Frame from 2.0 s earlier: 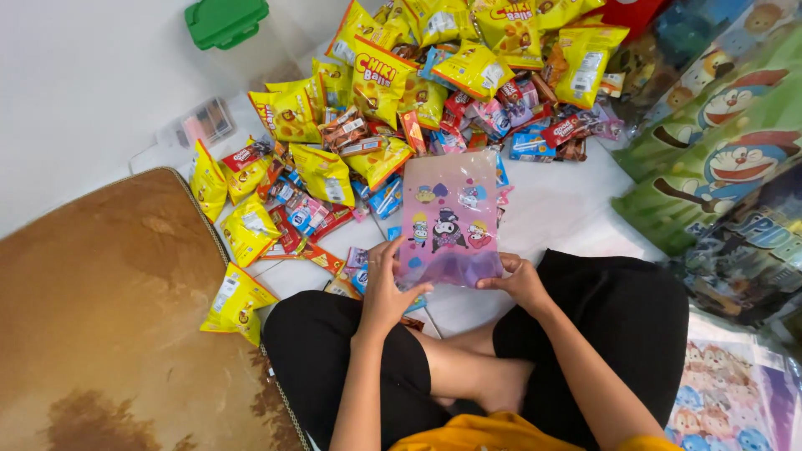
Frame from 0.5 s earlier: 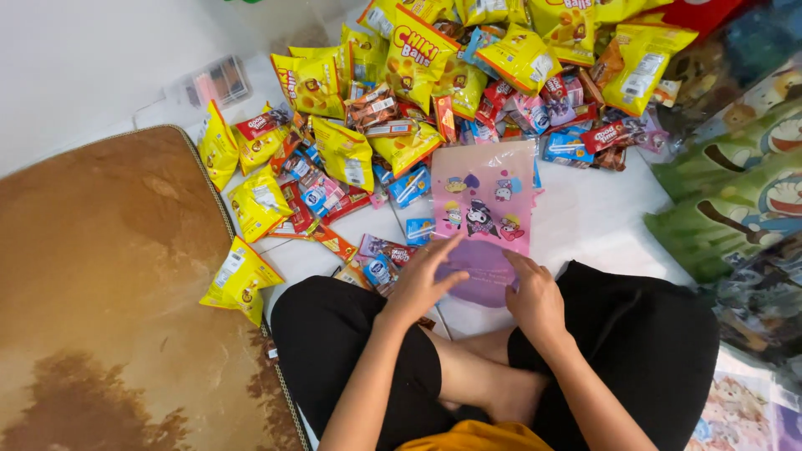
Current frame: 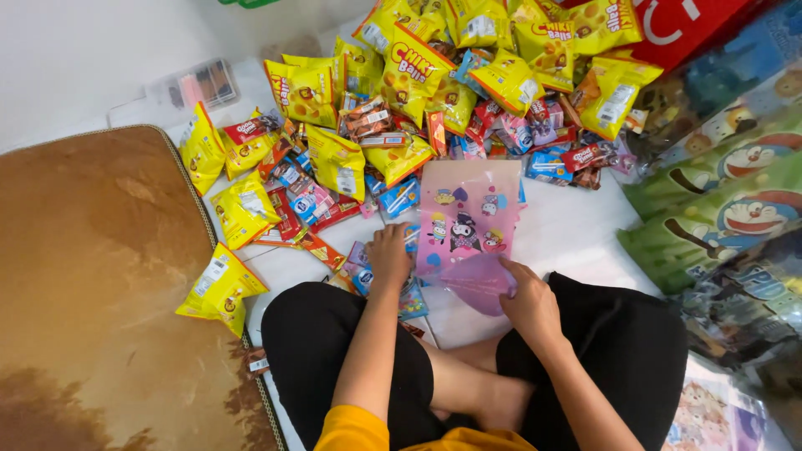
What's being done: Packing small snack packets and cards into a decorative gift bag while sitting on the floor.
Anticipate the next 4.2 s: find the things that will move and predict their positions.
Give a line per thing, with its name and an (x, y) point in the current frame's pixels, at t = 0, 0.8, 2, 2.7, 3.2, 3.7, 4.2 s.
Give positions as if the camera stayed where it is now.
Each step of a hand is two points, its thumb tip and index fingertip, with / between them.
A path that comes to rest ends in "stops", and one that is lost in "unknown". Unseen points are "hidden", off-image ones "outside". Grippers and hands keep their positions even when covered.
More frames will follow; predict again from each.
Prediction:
pink milk carton: (368, 257) (483, 267) (481, 254) (490, 262) (496, 267) (486, 266) (480, 268)
blue wafer packet: (411, 238) (411, 238) (411, 238) (407, 266) (399, 245) (350, 236) (347, 244)
left hand: (408, 254)/(408, 227) (488, 289)/(478, 247) (407, 245)/(409, 235) (415, 285)/(394, 261) (379, 243)/(394, 234) (354, 242)/(345, 234) (359, 193)/(341, 172)
right hand: (504, 297)/(499, 260) (481, 293)/(480, 268) (491, 280)/(507, 229) (500, 282)/(515, 232) (500, 286)/(513, 238) (491, 288)/(507, 238) (488, 288)/(509, 236)

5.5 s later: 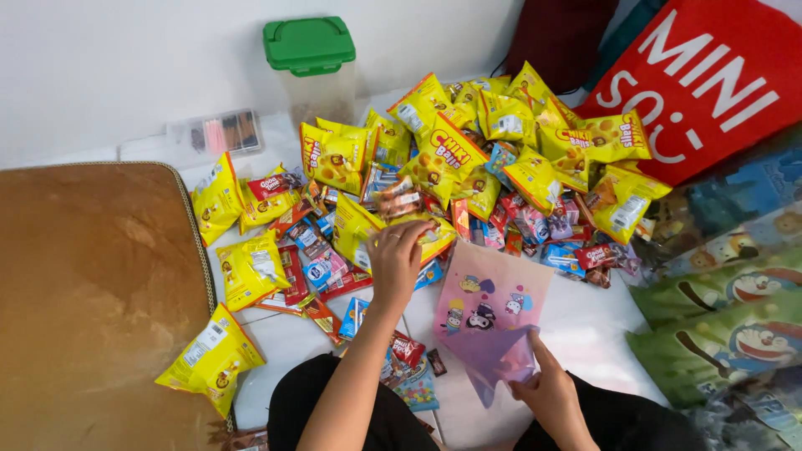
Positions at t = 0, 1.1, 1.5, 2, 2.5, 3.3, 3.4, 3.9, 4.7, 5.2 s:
pink cartoon gift bag: (490, 313) (514, 326) (503, 329) (506, 331) (516, 342) (529, 325) (532, 329) (527, 322) (522, 315) (540, 315)
pink milk carton: (514, 360) hidden hidden hidden (517, 373) (538, 354) (543, 355) hidden hidden hidden
brown chocolate snack packets: hidden hidden (419, 392) (439, 371) (443, 366) (449, 359) (445, 356) (565, 357) (505, 349) (513, 345)
left hand: (419, 242)/(428, 223) (512, 383)/(519, 376) (430, 417)/(429, 419) (418, 405)/(420, 384) (463, 359)/(451, 349) (435, 345)/(436, 342) (438, 374)/(427, 357) (610, 379)/(584, 362) (492, 330)/(494, 332) (484, 335)/(499, 313)
right hand: (512, 388)/(534, 328) (506, 382)/(522, 329) (502, 374)/(525, 326) (506, 376)/(527, 331) (537, 411)/(542, 350) (537, 379)/(543, 324) (539, 381)/(542, 327) (545, 393)/(535, 348) (543, 388)/(533, 330) (555, 364)/(541, 320)

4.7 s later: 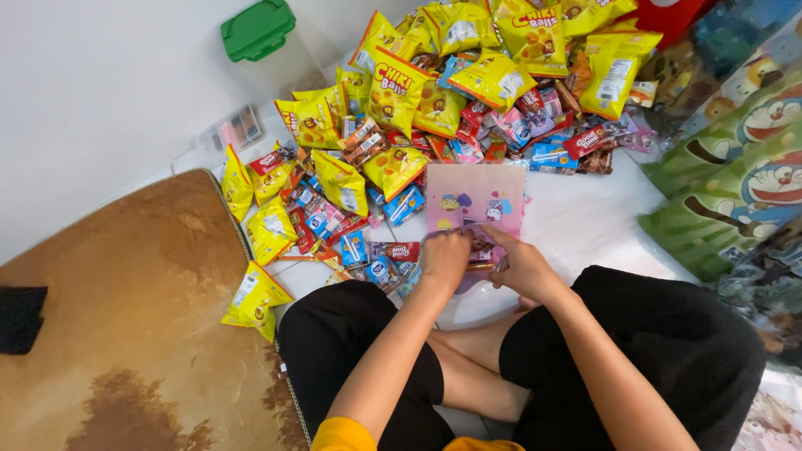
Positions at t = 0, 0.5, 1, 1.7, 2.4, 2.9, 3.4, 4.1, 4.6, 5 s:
brown chocolate snack packets: (479, 257) (458, 246) (452, 245) (456, 249) (457, 251) (459, 241) (461, 242) (473, 261) (480, 257) (476, 252)
yellow Chiki Balls snack bag: (395, 91) (395, 91) (395, 91) (395, 91) (395, 91) (395, 91) (375, 99) (363, 114) stops
blue and brown milk carton: (381, 272) (381, 272) (381, 272) (382, 269) (384, 252) hidden hidden (386, 253) stops
left hand: (457, 240)/(463, 242) (422, 240)/(431, 218) (418, 254)/(427, 217) (408, 288)/(403, 285) (407, 277)/(394, 279) (419, 150)/(423, 136) (425, 143)/(418, 141) (469, 252)/(478, 242) (463, 234)/(465, 243) (467, 237)/(471, 230)
right hand: (489, 279)/(479, 229) (495, 254)/(482, 218) (491, 266)/(477, 226) (483, 264)/(472, 219) (486, 264)/(479, 218) (492, 261)/(478, 214) (494, 258)/(480, 213) (492, 264)/(482, 216) (494, 265)/(486, 220) (491, 259)/(482, 214)

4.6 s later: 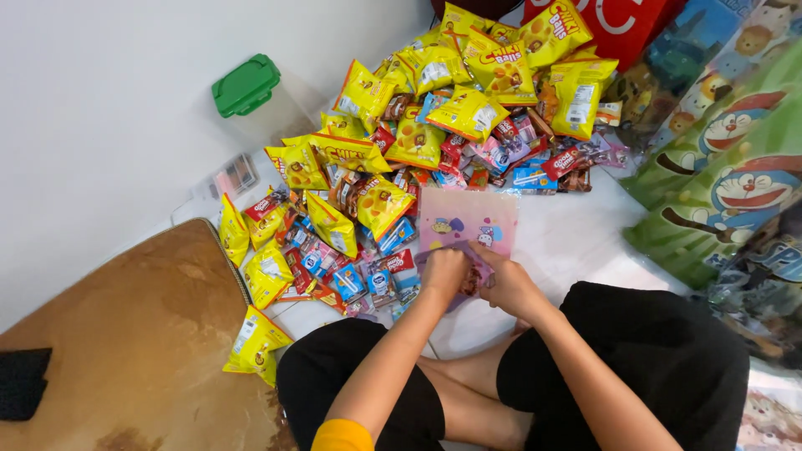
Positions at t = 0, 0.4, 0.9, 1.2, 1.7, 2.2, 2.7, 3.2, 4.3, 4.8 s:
pink cartoon gift bag: (466, 238) (463, 241) (452, 243) (450, 242) (453, 241) (455, 243) (461, 245) (459, 242) (465, 250) (458, 253)
brown chocolate snack packets: (470, 283) (465, 278) (447, 278) (446, 277) (442, 280) (450, 285) (457, 287) (450, 282) (460, 289) (450, 289)
small pink candy packet: hidden hidden hidden hidden (373, 253) (438, 266) (462, 272) (463, 267) hidden hidden
small dark candy packet: hidden hidden (426, 302) (426, 302) (426, 302) (426, 302) (427, 298) (427, 294) (446, 278) (451, 278)
left hand: (454, 261)/(457, 269) (456, 265)/(459, 257) (354, 279)/(347, 260) (367, 259)/(371, 254) (375, 262)/(380, 262) (429, 270)/(426, 262) (440, 260)/(450, 251) (434, 310)/(432, 300) (435, 282)/(431, 268) (327, 303)/(317, 284)

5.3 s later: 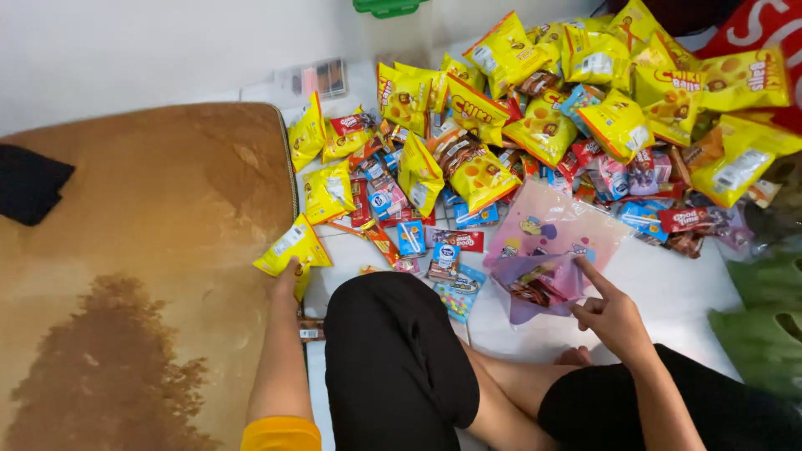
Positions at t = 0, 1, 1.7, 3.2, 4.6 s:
pink cartoon gift bag: (549, 249) (548, 250) (577, 254) (599, 265) outside
yellow Chiki Balls snack bags: (292, 252) (393, 188) (551, 285) (590, 232) hidden
left hand: (300, 262)/(276, 269) (392, 204)/(375, 180) (518, 291)/(549, 265) (540, 229)/(559, 199) (635, 50)/outside
right hand: (575, 309)/(578, 262) (574, 307)/(574, 255) (577, 311)/(574, 262) (672, 277)/(648, 208) outside

